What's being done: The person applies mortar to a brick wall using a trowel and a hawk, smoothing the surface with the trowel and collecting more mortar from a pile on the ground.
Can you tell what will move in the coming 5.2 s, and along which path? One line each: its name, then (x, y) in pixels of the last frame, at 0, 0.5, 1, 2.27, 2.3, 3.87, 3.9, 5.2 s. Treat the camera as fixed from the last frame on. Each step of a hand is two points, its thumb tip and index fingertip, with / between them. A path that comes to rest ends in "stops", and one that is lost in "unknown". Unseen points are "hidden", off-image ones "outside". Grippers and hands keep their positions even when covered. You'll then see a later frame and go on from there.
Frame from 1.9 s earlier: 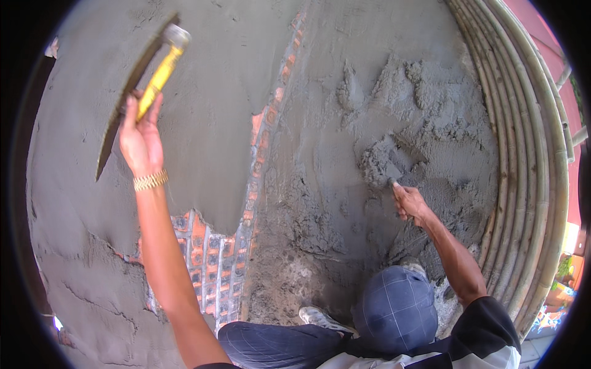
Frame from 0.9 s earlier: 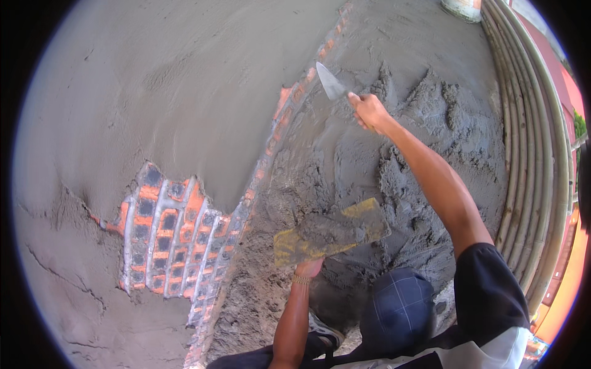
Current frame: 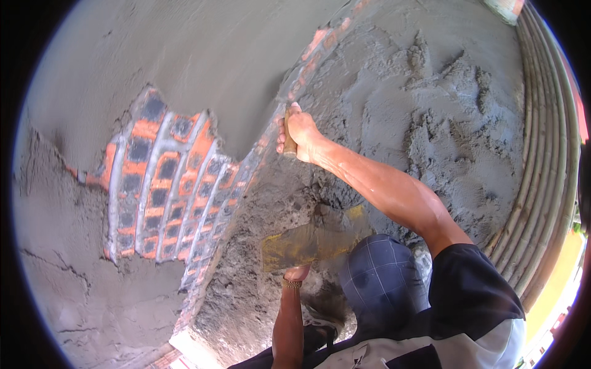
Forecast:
rectangular plastering trowel with yellow-green handle: (314, 243) (306, 262) (312, 253) (316, 244) (323, 241) (265, 197) (263, 200) hidden
pointed trowel with wooden handle: (289, 115) (246, 195) (319, 94) (336, 182) (339, 190) (416, 144) (415, 149) (478, 170)
left hand: (312, 256)/(308, 243) (304, 272)/(300, 261) (296, 266)/(300, 255) (309, 246)/(312, 240) (314, 244)/(317, 238) (260, 217)/(251, 203) (258, 217)/(251, 204) unknown
right hand: (294, 105)/(280, 123) (250, 188)/(240, 209) (319, 88)/(302, 101) (364, 188)/(359, 177) (366, 197)/(360, 186) (448, 190)/(450, 172) (449, 196)/(451, 180) (478, 200)/(481, 192)

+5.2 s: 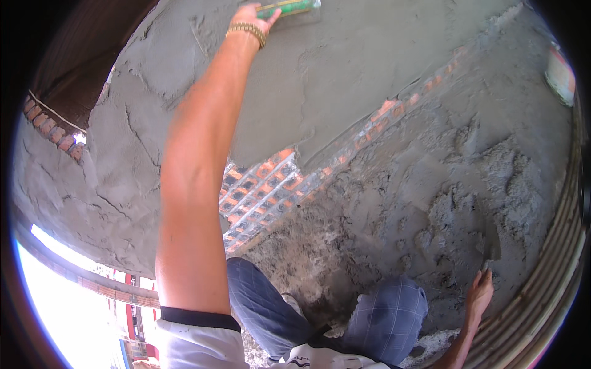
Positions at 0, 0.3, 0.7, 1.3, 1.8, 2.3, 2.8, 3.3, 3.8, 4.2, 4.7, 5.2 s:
rectangular plastering trowel with yellow-green handle: (275, 11) (330, 140) (366, 259) (364, 254) (307, 204) (293, 158) (285, 52) (314, 125) outside (340, 125) (354, 243) (383, 258)
pointed trowel with wooden handle: (490, 244) (500, 223) (424, 253) (382, 257) (342, 155) (461, 231) (485, 263) (473, 254) (475, 256) (512, 171) (438, 221) (409, 261)
right hand: (482, 272)/(489, 268) (491, 251)/(495, 253) (429, 281)/(436, 269) (389, 274)/(396, 265) (371, 201)/(375, 178) (461, 268)/(464, 266) (473, 292)/(473, 290) (462, 286)/(468, 283) (462, 286)/(468, 282) (507, 191)/(511, 195) (440, 240)/(447, 241) (407, 281)/(415, 278)

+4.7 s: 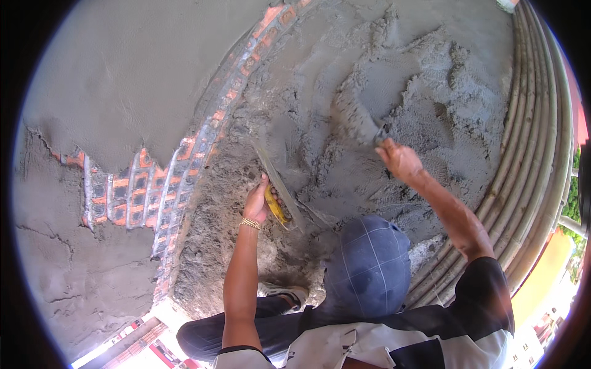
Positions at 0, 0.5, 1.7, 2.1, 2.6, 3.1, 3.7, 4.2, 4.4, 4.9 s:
rectangular plastering trowel with yellow-green handle: (278, 187) (318, 187) (173, 210) (121, 203) (62, 164) hidden (255, 199) (277, 193) (281, 223) (298, 192)
pointed trowel with wooden handle: (368, 129) (349, 182) (220, 101) (344, 100) (349, 125) (359, 114) (359, 46) (301, 144) (332, 163) (301, 188)
left hand: (263, 175)/(273, 184) (289, 181)/(303, 187) (164, 216)/(161, 197) (110, 226)/(114, 207) (55, 189)/(63, 167) unknown
right hand: (377, 150)/(385, 148) (355, 205)/(364, 198) (295, 147)/(308, 128) (394, 147)/(405, 149) (390, 160)/(397, 160) (398, 153)/(404, 158) (366, 62)/(373, 57) (324, 146)/(328, 135) (354, 163)/(356, 151) (319, 206)/(326, 200)

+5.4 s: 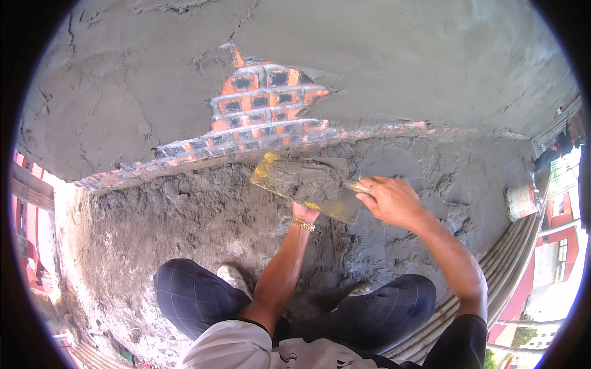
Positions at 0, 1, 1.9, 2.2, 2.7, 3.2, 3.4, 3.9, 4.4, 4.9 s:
rectangular plastering trowel with yellow-green handle: (305, 187) (287, 112) (381, 40) (447, 63) (282, 217) (276, 224) (277, 220) (227, 144) (370, 76) (389, 164)
pointed trowel with wooden handle: (340, 181) hidden hidden hidden (341, 185) (303, 133) (332, 127) (427, 149) (414, 241) (392, 193)
left hand: (299, 180)/(312, 171) (271, 114)/(282, 115) (378, 35)/(377, 47) (459, 57)/(446, 59) (270, 204)/(286, 208) (261, 213)/(273, 215) (261, 211)/(273, 212) (209, 143)/(216, 139) (365, 68)/(363, 78) (407, 146)/(384, 152)
right hand: (364, 197)/(365, 183) (419, 311)/(415, 320) (392, 302)/(386, 307) (395, 302)/(389, 303) (360, 211)/(363, 198) (319, 150)/(320, 140) (348, 144)/(348, 135) (431, 159)/(432, 154) (415, 248)/(417, 247) (395, 197)/(395, 197)

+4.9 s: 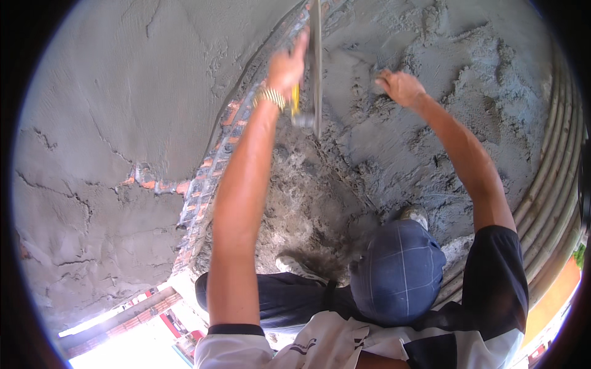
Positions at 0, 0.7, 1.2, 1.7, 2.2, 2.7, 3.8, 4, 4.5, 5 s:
rectangular plastering trowel with yellow-green handle: (315, 69) (333, 190) (267, 176) (194, 188) (157, 185) (126, 166) (223, 83) (316, 165) (343, 190) (345, 182)
pointed trowel with wooden handle: (374, 77) (371, 181) (246, 186) (235, 109) (386, 120) (394, 111) (454, 51) (389, 67) (376, 174) (363, 182)
left hand: (304, 36)/(299, 63) (319, 183)/(332, 186) (249, 179)/(256, 157) (190, 201)/(193, 192) (154, 201)/(160, 191) (116, 182)/(129, 165) (206, 102)/(226, 101) (299, 147)/(308, 156) (326, 175)/(342, 182) (328, 173)/(339, 169)
right hand: (378, 80)/(384, 78) (390, 190)/(397, 184) (263, 195)/(258, 170) (300, 160)/(299, 131) (431, 167)/(437, 175) (431, 152)/(438, 164) (455, 81)/(460, 79) (408, 84)/(415, 80) (405, 181)/(406, 167) (376, 195)/(383, 188)

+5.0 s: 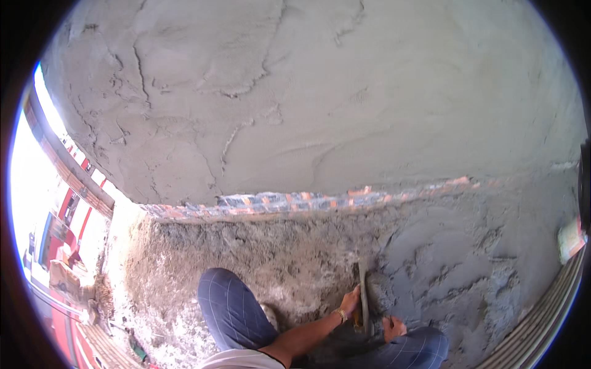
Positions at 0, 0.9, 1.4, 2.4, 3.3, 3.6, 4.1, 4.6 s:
rectangular plastering trowel with yellow-green handle: (364, 297) (255, 118) (260, 56) outside (337, 258) (335, 262) (343, 258) (355, 259)
pointed trowel with wooden handle: (383, 306) (455, 150) (459, 183) (477, 173) (373, 107) outside outside outside
left hand: (361, 282)/(366, 286) (229, 121)/(246, 122) (229, 51)/(246, 57) outside (346, 262)/(340, 251) (347, 266)/(345, 252) (359, 262)/(357, 247) (366, 263)/(354, 253)
right hand: (385, 320)/(391, 319) (483, 213)/(481, 200) (477, 227)/(477, 227) (494, 217)/(489, 208) (403, 153)/(410, 134) (406, 3)/outside outside/(480, 9) outside

